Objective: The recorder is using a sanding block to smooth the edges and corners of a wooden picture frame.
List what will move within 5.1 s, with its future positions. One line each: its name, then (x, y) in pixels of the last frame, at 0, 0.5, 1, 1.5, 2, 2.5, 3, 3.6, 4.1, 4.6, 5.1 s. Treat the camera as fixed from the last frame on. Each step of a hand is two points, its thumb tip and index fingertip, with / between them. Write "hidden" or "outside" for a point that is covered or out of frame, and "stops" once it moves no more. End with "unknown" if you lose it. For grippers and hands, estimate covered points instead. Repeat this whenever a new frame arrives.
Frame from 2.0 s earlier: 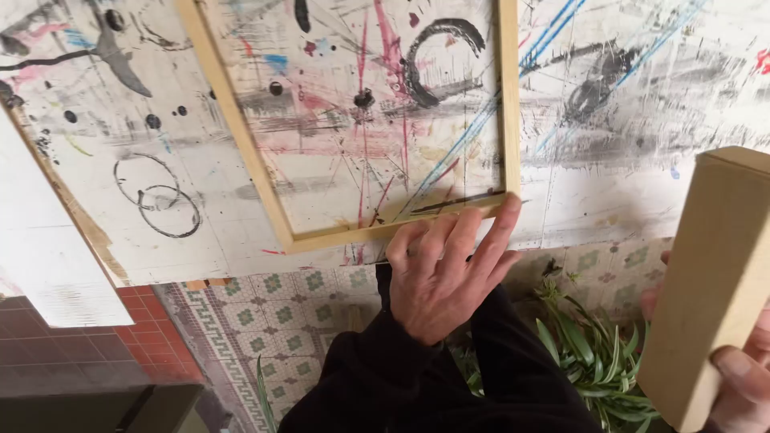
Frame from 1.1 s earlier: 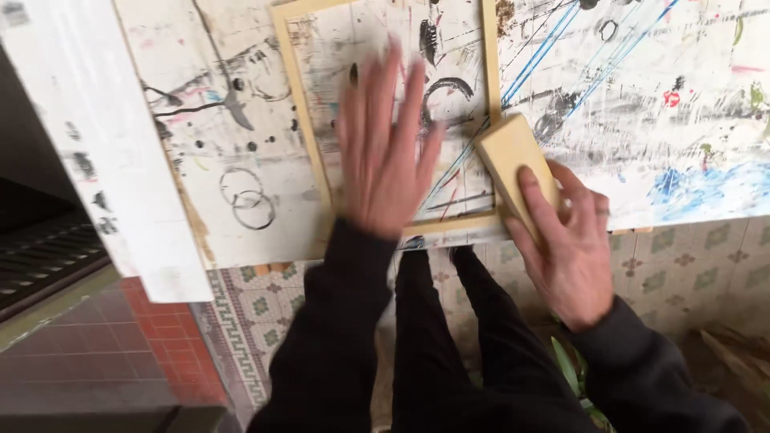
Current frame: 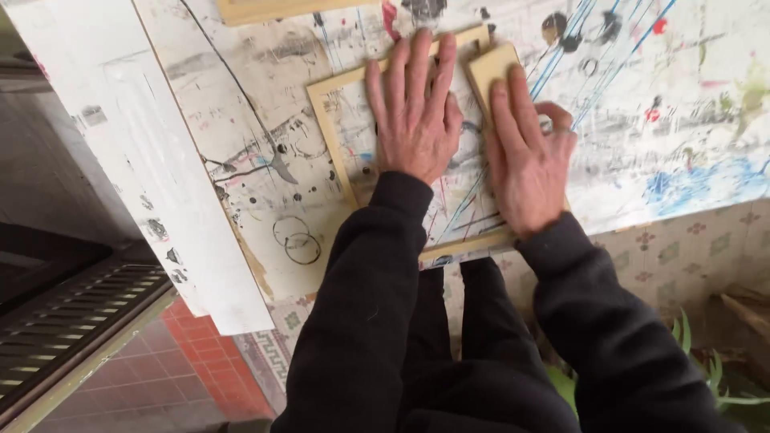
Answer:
tan sanding block: (510, 108) (523, 216) (513, 119) (524, 195) (525, 192) (511, 114) (525, 241) (507, 103) (522, 227) (518, 184) (508, 103)
right hand: (497, 147)/(504, 106) (506, 216)/(511, 183) (502, 158)/(510, 119) (505, 207)/(512, 174) (509, 200)/(516, 167) (505, 164)/(510, 126) (511, 247)/(516, 219) (490, 127)/(497, 96) (511, 233)/(514, 205) (505, 200)/(509, 168) (502, 153)/(508, 120)

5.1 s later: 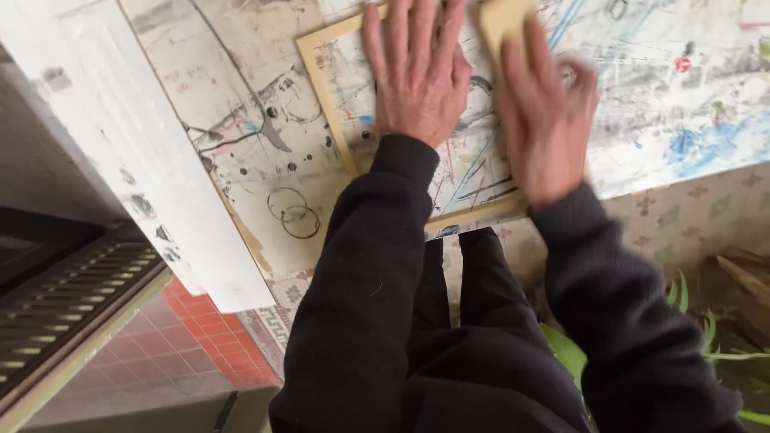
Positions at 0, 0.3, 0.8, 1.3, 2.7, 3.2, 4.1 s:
tan sanding block: (521, 60) (529, 94) (521, 100) (535, 215) (523, 77) (672, 223) (591, 127)
thin wooden picture frame: (411, 108) (418, 115) (412, 115) (411, 120) (414, 120) (444, 94) (433, 101)
left hand: (453, 53)/outside (454, 60)/outside (452, 57)/outside (449, 54)/outside (453, 60)/outside (472, 37)/outside (494, 167)/(478, 118)
right hand: (513, 118)/(521, 80) (510, 120)/(518, 83) (509, 128)/(519, 92) (522, 236)/(525, 206) (511, 103)/(520, 65) (663, 234)/(692, 200) (574, 162)/(586, 114)

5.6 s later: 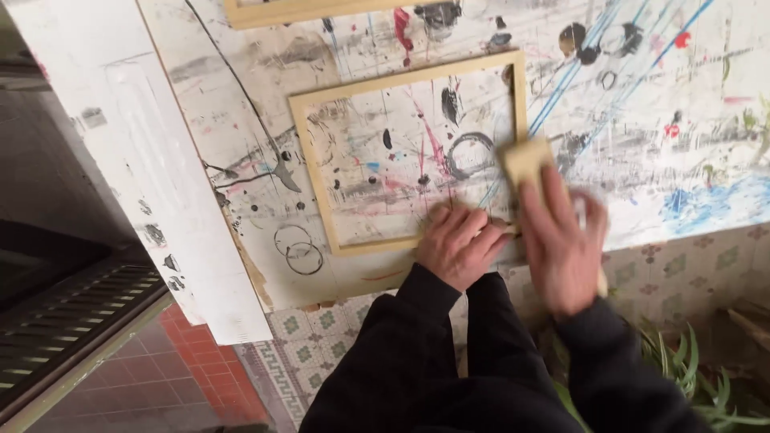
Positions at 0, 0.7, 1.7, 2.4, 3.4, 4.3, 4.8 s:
tan sanding block: (543, 202) (535, 172) (539, 203) (537, 191) (531, 228) (511, 119) (524, 226)
thin wooden picture frame: (415, 154) (410, 156) (415, 157) (413, 156) (404, 157) (384, 147) (391, 155)
left hand: (504, 237)/(495, 231) (503, 238)/(491, 234) (501, 243)/(496, 234) (502, 240)/(494, 235) (493, 232)/(482, 228) stops
right hand: (524, 211)/(529, 182) (518, 185)/(521, 153) (520, 214)/(523, 186) (516, 205)/(520, 173) (511, 236)/(515, 212) (500, 142)/(496, 111) (504, 226)/(507, 197)

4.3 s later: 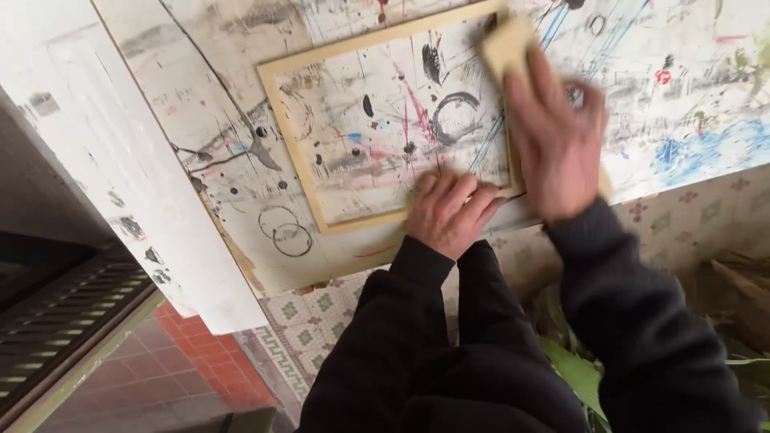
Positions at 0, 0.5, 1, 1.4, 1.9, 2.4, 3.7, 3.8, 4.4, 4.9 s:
tan sanding block: (529, 84) (540, 199) (531, 65) (538, 56) (628, 98) (666, 218) (529, 121) (518, 46) (518, 148) (509, 106)
thin wooden picture frame: (392, 117) (400, 125) (393, 109) (394, 112) (407, 121) (427, 97) (420, 128) (411, 128) (409, 126) (404, 126)
left hand: (504, 202)/(490, 197) (503, 200)/(493, 196) (500, 201)/(494, 195) (505, 202)/(493, 197) (500, 217)/(499, 172) (387, 40)/(384, 3) (449, 64)/(453, 8) (436, 68)/(443, 6) (436, 69)/(438, 9) (433, 74)/(440, 10)
right hand: (516, 110)/(514, 75) (518, 199)/(523, 169) (517, 122)/(522, 80) (527, 112)/(530, 70) (593, 136)/(618, 94) (641, 239)/(671, 213) (510, 139)/(512, 102) (501, 92)/(504, 47) (502, 164)/(502, 132) (494, 130)/(497, 96)

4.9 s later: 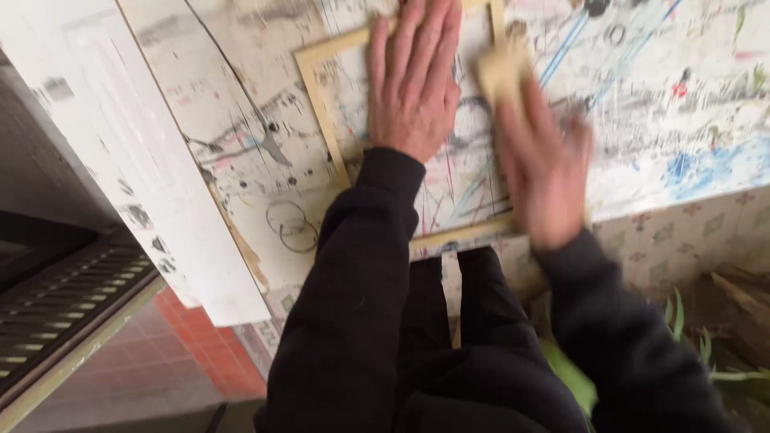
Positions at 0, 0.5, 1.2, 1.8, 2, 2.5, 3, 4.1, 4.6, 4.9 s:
tan sanding block: (520, 108) (526, 187) (524, 212) (516, 83) (518, 142) (511, 69) (517, 210) (526, 145) (530, 204) (525, 184)
thin wooden picture frame: (409, 125) (422, 139) (420, 133) (400, 117) (406, 117) (401, 122) (412, 126) (402, 126) (414, 129) (400, 132)
left hand: (440, 73)/(451, 6) (444, 73)/(448, 10) (438, 68)/(448, 10) (439, 64)/(444, 8) (432, 60)/(441, 1) (434, 64)/(442, 5) (436, 65)/(444, 5) (438, 78)/(441, 37) (433, 72)/(440, 14) (431, 67)/(441, 9)
right hand: (502, 132)/(507, 97) (504, 201)/(512, 165) (511, 214)/(514, 178) (509, 137)/(508, 102) (506, 175)/(506, 140) (495, 125)/(503, 83) (503, 210)/(508, 172) (524, 187)/(508, 154) (508, 206)/(503, 174) (514, 204)/(507, 171)

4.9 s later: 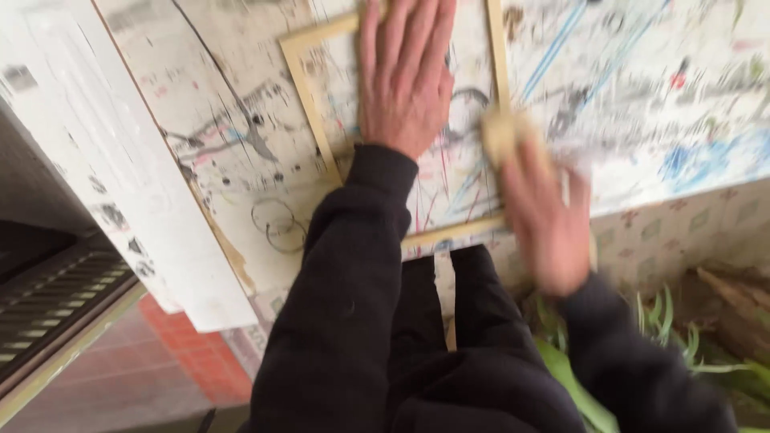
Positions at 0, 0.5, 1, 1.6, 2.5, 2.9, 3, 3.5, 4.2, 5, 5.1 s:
tan sanding block: (529, 174) (536, 208) (515, 43) (530, 214) (679, 214) (630, 175) (597, 166) (558, 201) (556, 199) (555, 155) (548, 72)
thin wooden picture frame: (399, 123) (418, 120) (402, 114) (415, 124) (434, 108) (430, 119) (428, 120) (413, 120) (414, 123) (424, 124) (401, 120)
left hand: (432, 53)/outside (438, 54)/outside (435, 57)/outside (433, 58)/outside (403, 20)/outside (354, 153)/(321, 110) (449, 212)/(428, 166) (523, 211)/(494, 207) (521, 210)/(492, 208) (517, 219)/(492, 213) (516, 216)/(491, 211)
right hand: (518, 196)/(511, 161) (522, 206)/(517, 167) (499, 104)/(504, 62) (514, 215)/(512, 179) (659, 224)/(690, 195) (599, 203)/(621, 163) (573, 194)/(587, 150) (539, 199)/(541, 161) (537, 192)/(539, 156) (532, 163)/(529, 129) (531, 131)/(528, 98)

